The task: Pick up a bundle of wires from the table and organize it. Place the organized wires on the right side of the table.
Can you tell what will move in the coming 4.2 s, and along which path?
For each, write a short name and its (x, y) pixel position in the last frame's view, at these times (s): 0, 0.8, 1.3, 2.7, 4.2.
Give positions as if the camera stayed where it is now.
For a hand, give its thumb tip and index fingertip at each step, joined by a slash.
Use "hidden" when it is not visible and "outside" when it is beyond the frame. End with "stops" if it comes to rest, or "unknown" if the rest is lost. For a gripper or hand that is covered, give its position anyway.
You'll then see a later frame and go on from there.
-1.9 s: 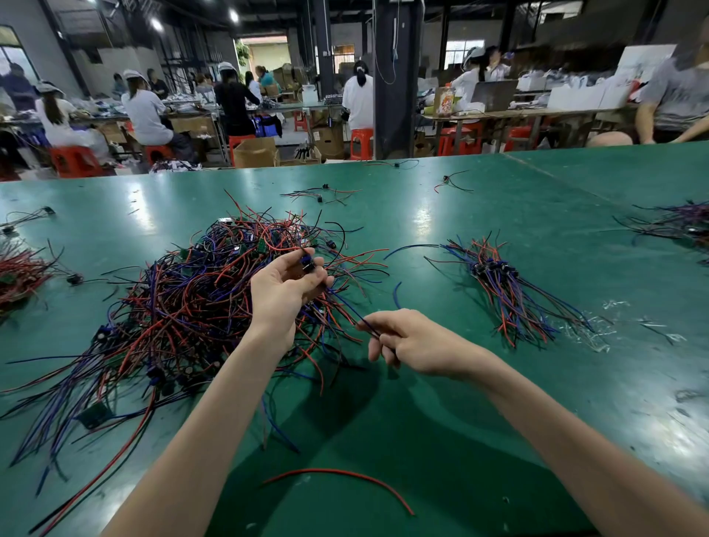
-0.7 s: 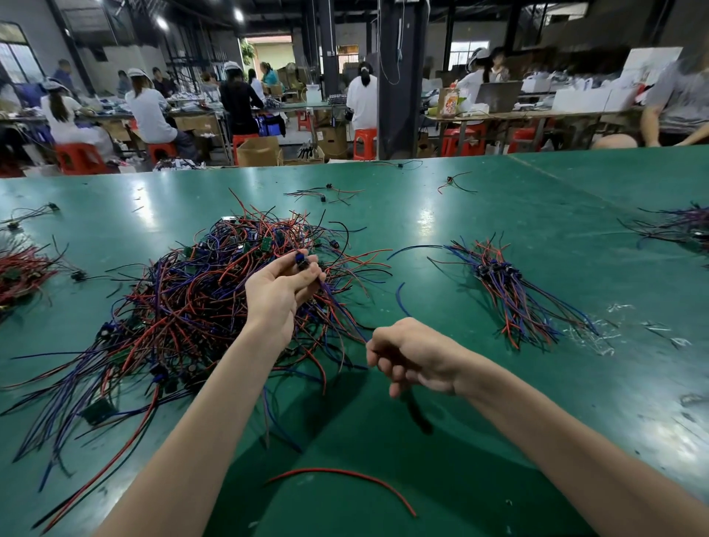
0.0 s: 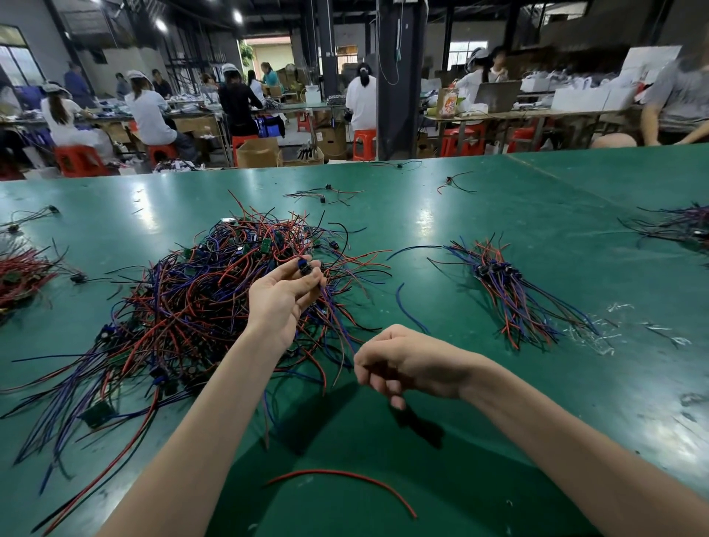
small circuit board with red, black and blue wires: (305, 267) (312, 270) (328, 272) (487, 210) (501, 259)
left hand: (318, 276)/(314, 261) (327, 280)/(326, 264) (341, 283)/(341, 268) (373, 300)/(384, 293) (302, 253)/(315, 239)
right hand: (355, 362)/(362, 382) (358, 379)/(363, 401) (357, 315)/(350, 339) (491, 228)/(480, 219) (446, 288)/(456, 242)

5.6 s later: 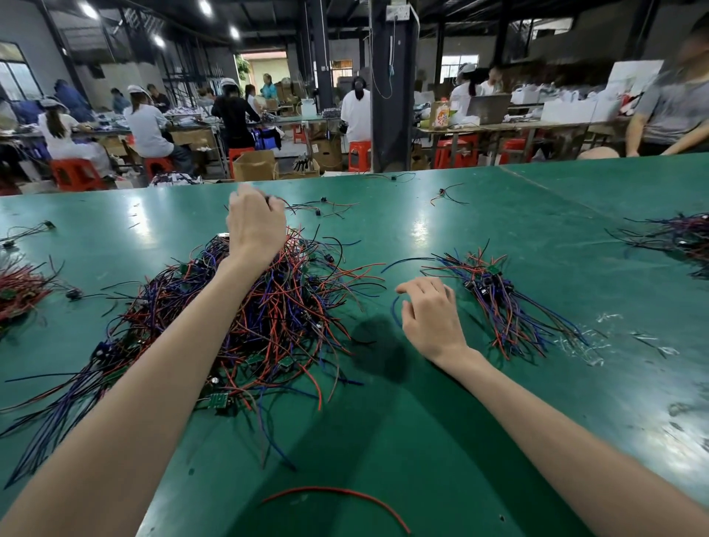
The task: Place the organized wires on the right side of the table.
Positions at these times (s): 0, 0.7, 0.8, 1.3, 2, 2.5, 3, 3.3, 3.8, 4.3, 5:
small circuit board with red and black wires: (269, 204) (364, 270) (357, 272) (372, 284) (385, 293) (388, 293) (402, 225) (407, 219) stops
small circuit board with red, black and blue wires: hidden hidden hidden hidden hidden hidden hidden hidden (323, 281) (369, 231) (388, 289)
left hand: (268, 194)/(260, 196) (356, 262)/(376, 263) (355, 261)/(371, 267) (368, 278)/(362, 267) (380, 295)/(371, 264) (367, 291)/(367, 265) (353, 299)/(355, 280) (343, 310)/(354, 301) (352, 319)/(366, 318) (343, 317)/(352, 310) (387, 288)/(404, 298)
right hand: (409, 300)/(398, 286) (348, 328)/(350, 328) (347, 329)/(352, 335) (338, 345)/(336, 341) (387, 300)/(389, 295) (390, 298)/(388, 298) (374, 232)/(379, 237) (345, 268)/(343, 268) (316, 277)/(324, 274) (381, 220)/(380, 220) (390, 280)/(388, 274)

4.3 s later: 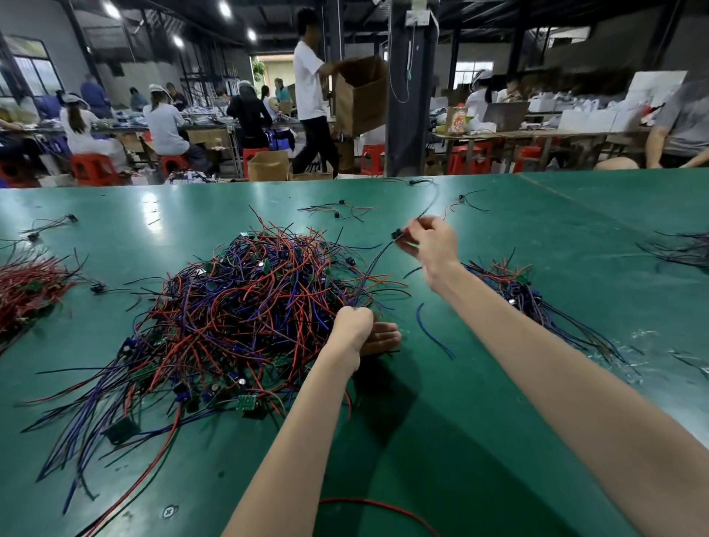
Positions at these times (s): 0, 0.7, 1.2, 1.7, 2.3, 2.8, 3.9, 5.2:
small circuit board with red, black and blue wires: (398, 235) (419, 295) (414, 311) (414, 312) (412, 322) (408, 320) (402, 322) (410, 332)
left hand: (370, 321)/(378, 315) (418, 294)/(436, 305) (408, 311)/(420, 316) (408, 306)/(412, 318) (413, 318)/(422, 324) (408, 321)/(411, 326) (402, 322)/(407, 329) (415, 333)/(419, 341)
right hand: (410, 224)/(410, 224) (420, 285)/(420, 280) (409, 297)/(409, 314) (416, 292)/(419, 301) (439, 277)/(443, 289) (450, 276)/(462, 288) (466, 272)/(473, 284) (466, 283)/(477, 287)

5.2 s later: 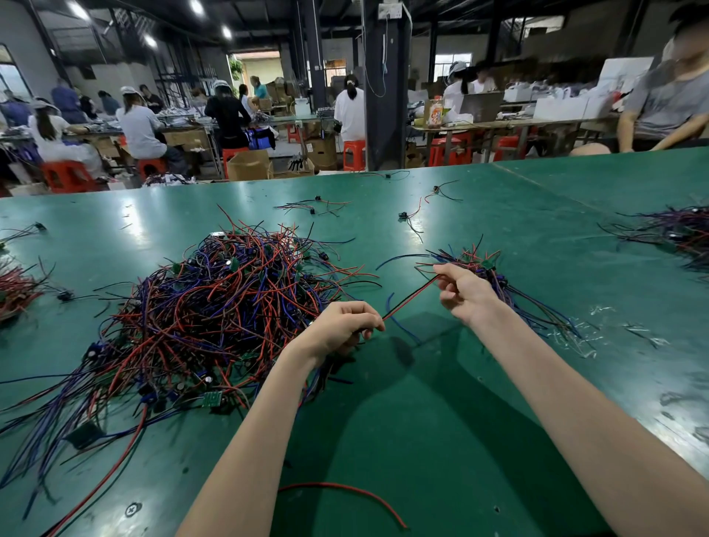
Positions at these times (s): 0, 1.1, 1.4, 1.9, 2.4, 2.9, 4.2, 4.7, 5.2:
small circuit board with red, black and blue wires: (377, 322) (360, 287) (355, 282) (314, 276) (306, 278) (311, 281) (303, 281) (306, 281) (315, 281)
left hand: (380, 323)/(383, 329) (363, 271)/(371, 275) (361, 285)/(361, 274) (327, 278)/(322, 271) (322, 283)/(308, 270) (326, 286)/(311, 273) (322, 287)/(311, 277) (323, 286)/(312, 276) (330, 285)/(321, 275)
right hand: (431, 271)/(441, 274) (356, 303)/(353, 310) (357, 301)/(348, 307) (352, 341)/(346, 346) (365, 360)/(349, 359) (374, 357)/(360, 362) (360, 351)/(350, 351) (360, 358)/(344, 360) (364, 365)/(348, 363)

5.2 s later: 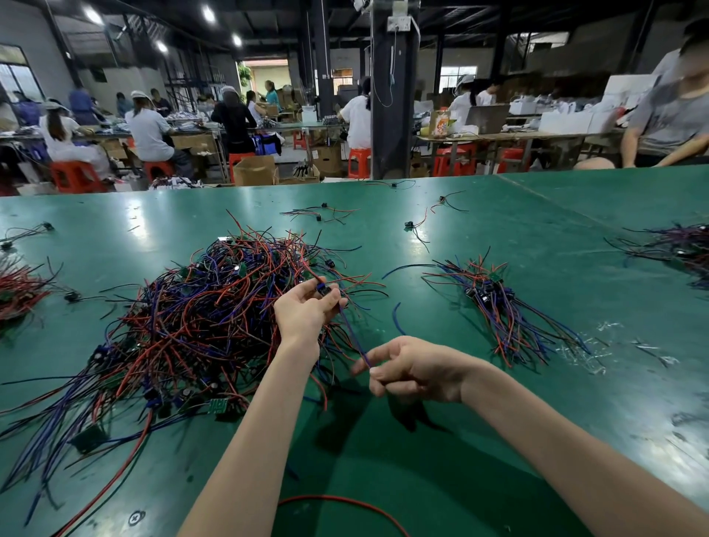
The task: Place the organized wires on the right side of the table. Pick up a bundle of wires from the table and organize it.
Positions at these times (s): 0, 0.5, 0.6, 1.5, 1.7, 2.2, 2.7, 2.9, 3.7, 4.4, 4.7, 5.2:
small circuit board with red, black and blue wires: (323, 289) (357, 288) (367, 287) (482, 293) (485, 287) hidden hidden hidden hidden hidden hidden hidden
green circuit board with a black wire: hidden hidden hidden (241, 269) (241, 269) (243, 269) (245, 269) (263, 262) (359, 228) (353, 293) (351, 296) (378, 266)
left hand: (338, 294)/(330, 283) (372, 294)/(368, 282) (381, 296)/(376, 282) (384, 318)/(398, 315) (375, 316)/(385, 309) (234, 274)/(227, 268) (224, 269)/(224, 271) (232, 273)/(231, 275) (354, 240)/(359, 222) (363, 296)/(362, 295) (360, 302)/(359, 301) (351, 306)/(360, 286)
right hand: (371, 376)/(355, 373) (376, 302)/(377, 319) (378, 302)/(378, 311) (486, 296)/(486, 301) (489, 289)/(501, 295) (417, 305)/(426, 317) (409, 311)/(418, 322) (408, 312)/(417, 324) (411, 307)/(417, 323) (400, 302)/(403, 320) (389, 304)/(388, 324) (399, 293)/(396, 299)

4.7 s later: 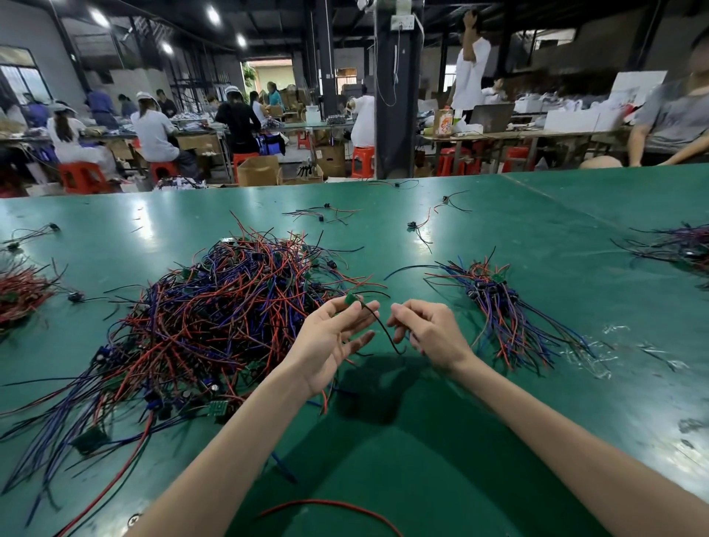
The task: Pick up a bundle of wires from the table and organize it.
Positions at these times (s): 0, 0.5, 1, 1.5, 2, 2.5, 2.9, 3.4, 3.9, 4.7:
green circuit board with a black wire: (351, 299) (378, 268) (396, 245) (376, 223) stops
small circuit board with red, black and blue wires: hidden hidden hidden hidden hidden (292, 282) (343, 210) (370, 298) (373, 318) (374, 325)
left hand: (360, 304)/(359, 304) (351, 309)/(360, 288) (364, 326)/(374, 312) (370, 331)/(382, 322) (354, 351)/(368, 335) (348, 345)/(365, 324) (338, 333)/(355, 317) (368, 325)/(369, 319) (371, 322)/(381, 331) (374, 325)/(380, 341)
right hand: (389, 307)/(389, 327) (400, 296)/(396, 302) (399, 257)/(393, 258) (392, 267)/(388, 270) (308, 278)/(295, 274) (292, 286)/(293, 277) (343, 212)/(343, 206) (372, 305)/(362, 289) (370, 309)/(369, 310) (395, 291)/(399, 299)

